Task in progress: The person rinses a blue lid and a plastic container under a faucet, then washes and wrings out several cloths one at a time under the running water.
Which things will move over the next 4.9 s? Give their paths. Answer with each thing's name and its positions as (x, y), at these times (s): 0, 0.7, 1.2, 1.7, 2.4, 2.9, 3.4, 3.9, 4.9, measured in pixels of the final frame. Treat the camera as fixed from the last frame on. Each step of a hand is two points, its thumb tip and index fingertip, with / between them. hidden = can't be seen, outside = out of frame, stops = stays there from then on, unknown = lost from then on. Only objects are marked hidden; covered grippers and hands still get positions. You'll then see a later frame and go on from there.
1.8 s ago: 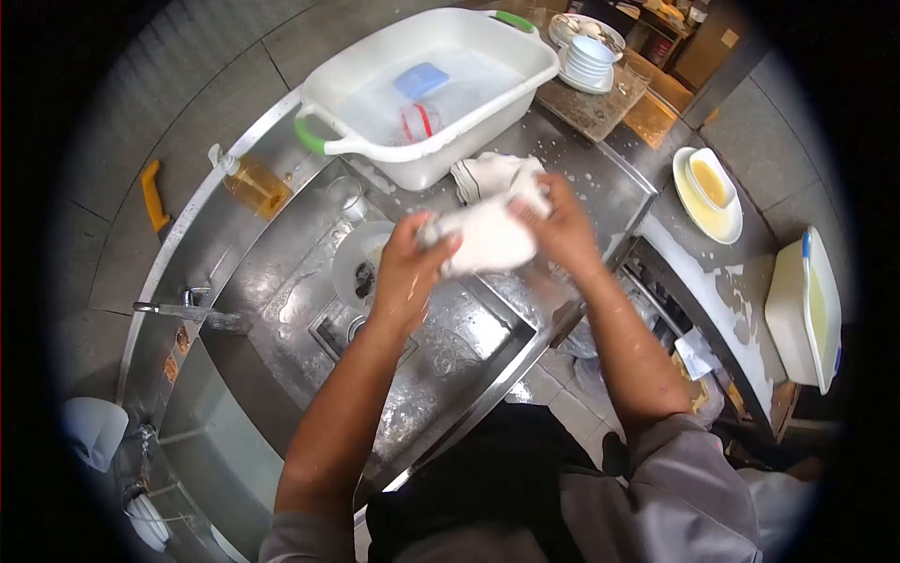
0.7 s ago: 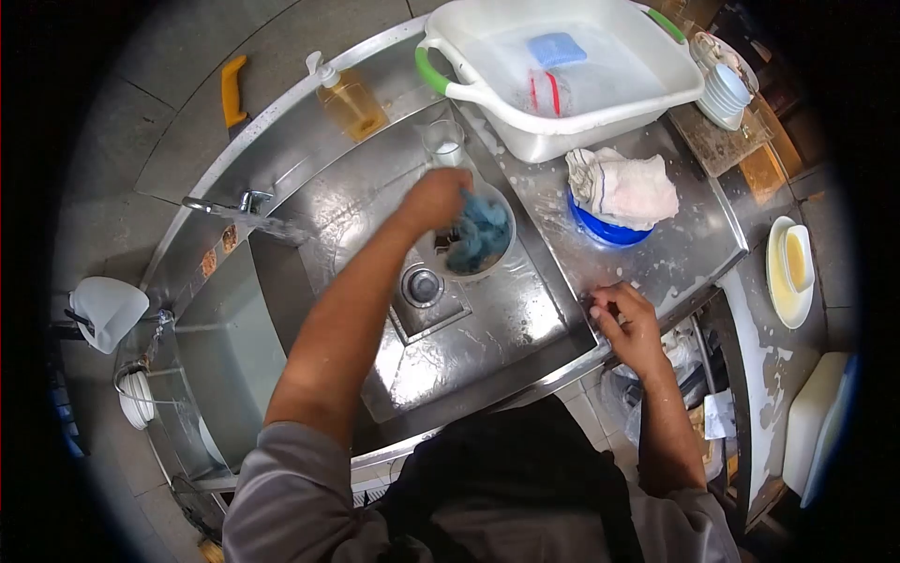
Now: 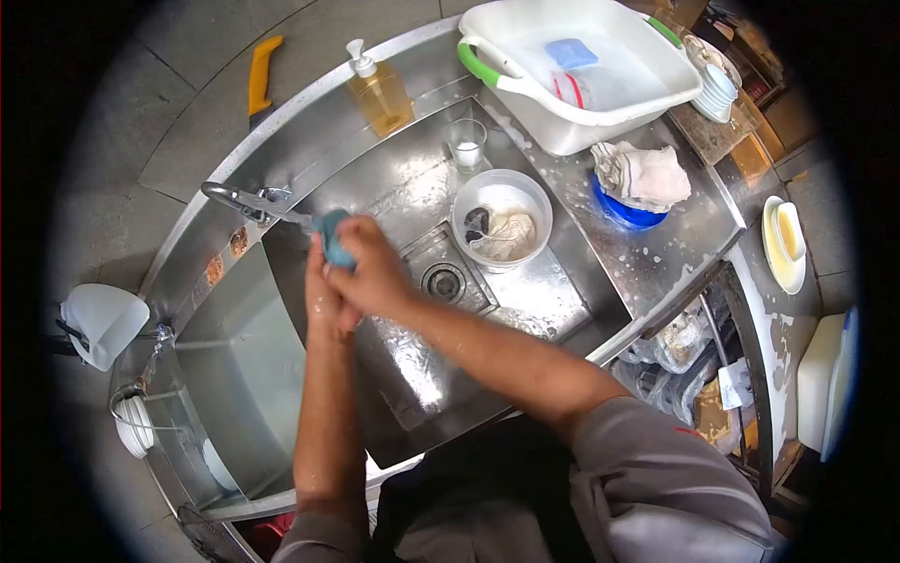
blue cloth: (335, 238) (293, 244) (334, 220) (306, 254) (313, 234) (336, 257) (333, 262) (312, 224) (332, 242)
left hand: (317, 238)/(346, 225) (303, 248)/(298, 241) (321, 217)/(322, 208) (310, 236)/(320, 233) (312, 242)/(313, 232) (307, 247)/(313, 249) (310, 253)/(310, 250) (327, 268)/(325, 263) (321, 242)/(334, 238)
right hand: (333, 270)/(344, 246) (302, 237)/(306, 229) (324, 201)/(324, 209) (311, 236)/(318, 238) (295, 205)/(291, 195) (349, 236)/(348, 233) (316, 245)/(317, 241) (282, 183)/(283, 183) (319, 246)/(327, 247)

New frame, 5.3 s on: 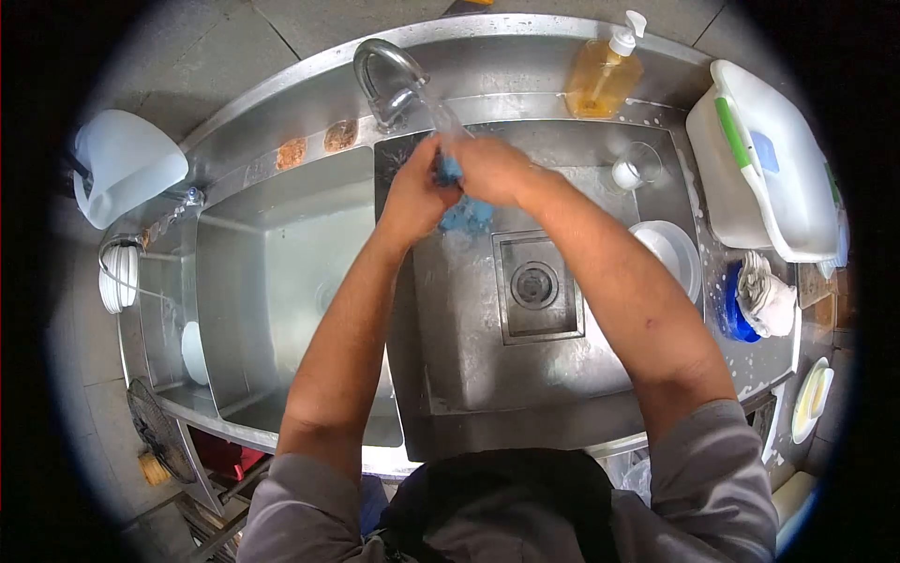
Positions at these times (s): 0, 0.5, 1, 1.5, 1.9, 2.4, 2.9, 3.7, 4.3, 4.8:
blue cloth: (460, 201) (490, 172) (472, 252) (462, 185) (498, 235) (460, 199) (501, 158) (495, 213) (479, 173) (478, 183)
left hand: (459, 181)/(453, 148) (419, 154)/(428, 156) (441, 162)/(464, 170) (431, 158)/(442, 156) (471, 197)/(480, 196) (474, 209)/(453, 170) (489, 177)/(484, 154) (453, 195)/(479, 158) (470, 165)/(468, 168) (438, 122)/(441, 129)
right hand: (461, 177)/(461, 152) (513, 104)/(514, 110) (430, 154)/(442, 157) (474, 188)/(469, 177) (476, 184)/(474, 191) (466, 184)/(470, 171) (489, 192)/(502, 160) (463, 214)/(446, 191) (490, 191)/(491, 157) (459, 150)/(468, 144)

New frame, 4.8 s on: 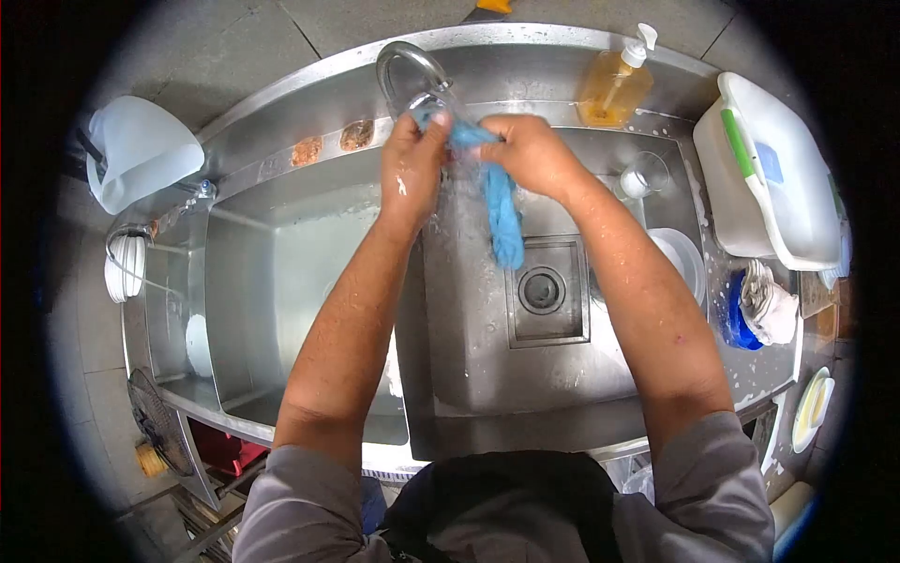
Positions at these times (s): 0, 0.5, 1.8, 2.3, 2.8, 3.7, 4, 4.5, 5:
blue cloth: (494, 186) (492, 193) (489, 216) (492, 178) (477, 193) (468, 205) (471, 195) (501, 173) (507, 222)
left hand: (457, 125)/(460, 132) (476, 170)/(480, 165) (500, 187)/(493, 173) (470, 198)/(468, 177) (457, 173)/(466, 156) (462, 190)/(481, 193) (454, 207)/(433, 185) (456, 174)/(456, 169) (498, 171)/(508, 180)
right hand: (477, 153)/(485, 147) (492, 166)/(493, 180) (476, 149)/(476, 136) (526, 173)/(522, 156) (484, 141)/(485, 117) (454, 218)/(469, 219) (466, 166)/(479, 172) (532, 78)/(528, 90) (498, 131)/(508, 147)

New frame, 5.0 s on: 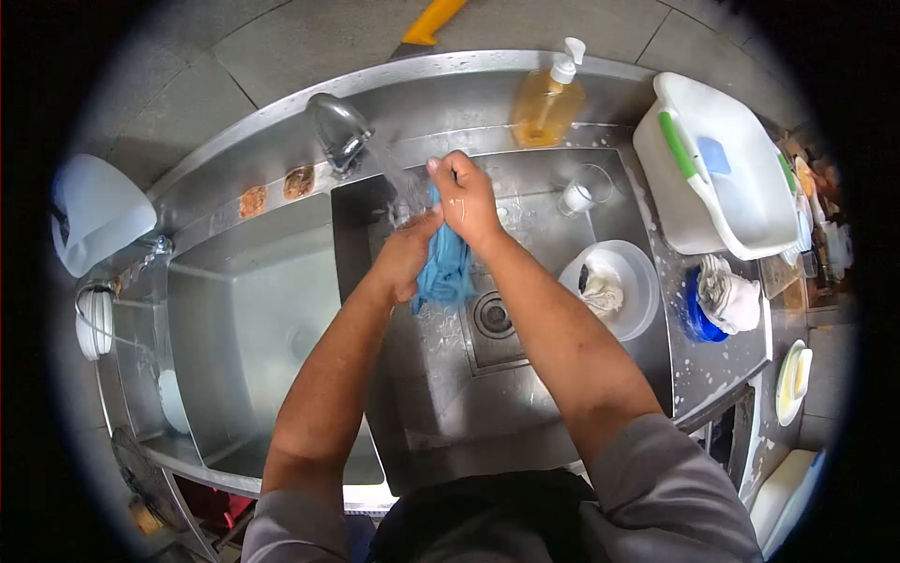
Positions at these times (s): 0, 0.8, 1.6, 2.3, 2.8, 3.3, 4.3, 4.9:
blue cloth: (447, 259) (444, 247) (436, 217) (440, 202) (414, 226) (477, 371) (732, 300) (735, 296)
left hand: (433, 209)/(445, 216) (414, 218)/(432, 226) (420, 221)/(415, 213) (424, 242)/(445, 184) (416, 253)/(421, 224) (474, 380)/(481, 351) (603, 350)/(612, 341) (581, 348)/(592, 330)
right hand: (429, 170)/(441, 183) (424, 208)/(423, 211) (452, 209)/(458, 186) (421, 225)/(422, 200) (421, 240)/(425, 222) (481, 385)/(477, 365) (736, 322)/(748, 300) (771, 301)/(774, 287)

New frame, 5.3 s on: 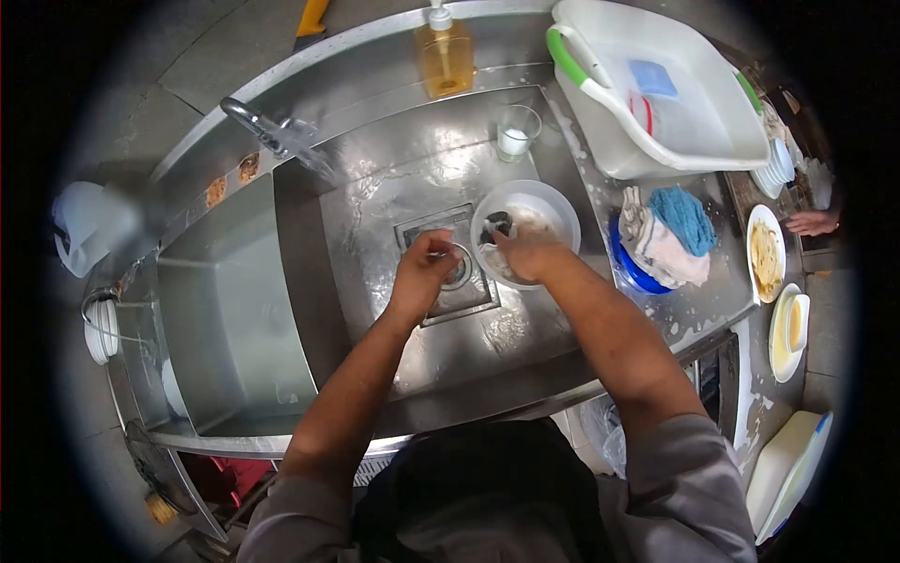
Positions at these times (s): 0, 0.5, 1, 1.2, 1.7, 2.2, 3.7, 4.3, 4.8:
off-white cloth: (529, 236) (518, 245) (517, 240) (543, 150) (325, 215) (339, 190) (341, 190) (325, 129) (325, 182)
left hand: (457, 256)/(448, 237) (363, 268)/(363, 262) (360, 249)/(365, 241) (309, 164)/(315, 159) (320, 203)/(335, 200) (322, 166)/(323, 172) (336, 198)/(348, 198) (335, 174)/(333, 158) (326, 187)/(330, 180)
right hand: (509, 254)/(505, 237) (527, 247)/(522, 222) (522, 235)/(513, 208) (530, 153)/(511, 109) (320, 225)/(330, 211) (348, 184)/(355, 175) (335, 184)/(344, 185) (247, 116)/(273, 97) (322, 198)/(327, 192)

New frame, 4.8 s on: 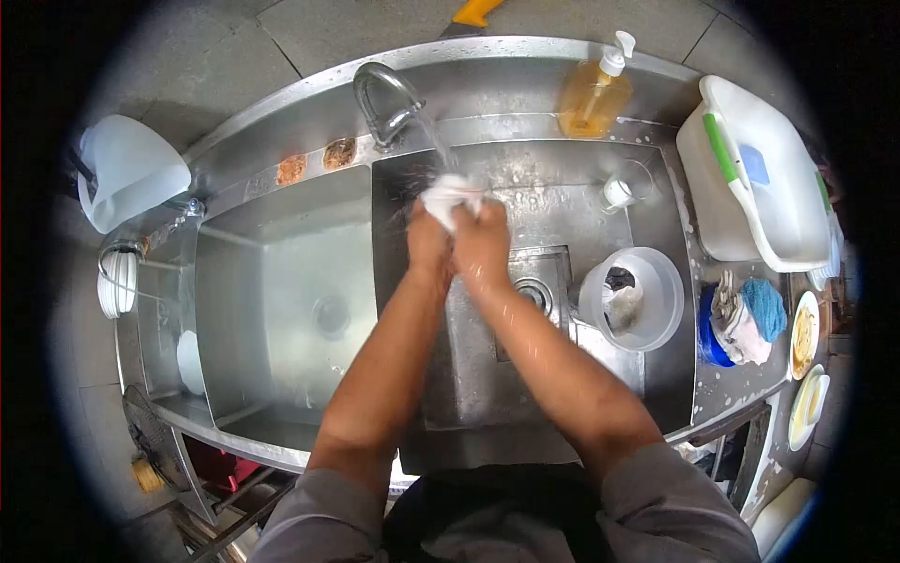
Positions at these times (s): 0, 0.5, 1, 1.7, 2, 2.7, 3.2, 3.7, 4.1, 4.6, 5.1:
off-white cloth: (450, 198) (470, 224) (456, 196) (423, 207) (409, 236) (405, 171) (460, 228) (439, 166) (454, 176) (469, 187) (468, 207)
left hand: (450, 204)/(450, 195) (443, 199)/(439, 165) (408, 161)/(408, 171) (361, 154)/(381, 152) (417, 174)/(440, 186) (346, 136)/(368, 119) (451, 210)/(458, 212) (470, 198)/(459, 168) (445, 174)/(444, 159) (452, 191)/(452, 192) (458, 171)/(455, 162)
right hand: (453, 218)/(457, 212) (453, 182)/(465, 178) (458, 168)/(458, 165) (442, 183)/(449, 186) (410, 190)/(423, 192) (489, 221)/(481, 216) (451, 236)/(455, 226) (453, 162)/(444, 138) (464, 191)/(466, 170) (472, 180)/(468, 172) (469, 199)/(468, 173)

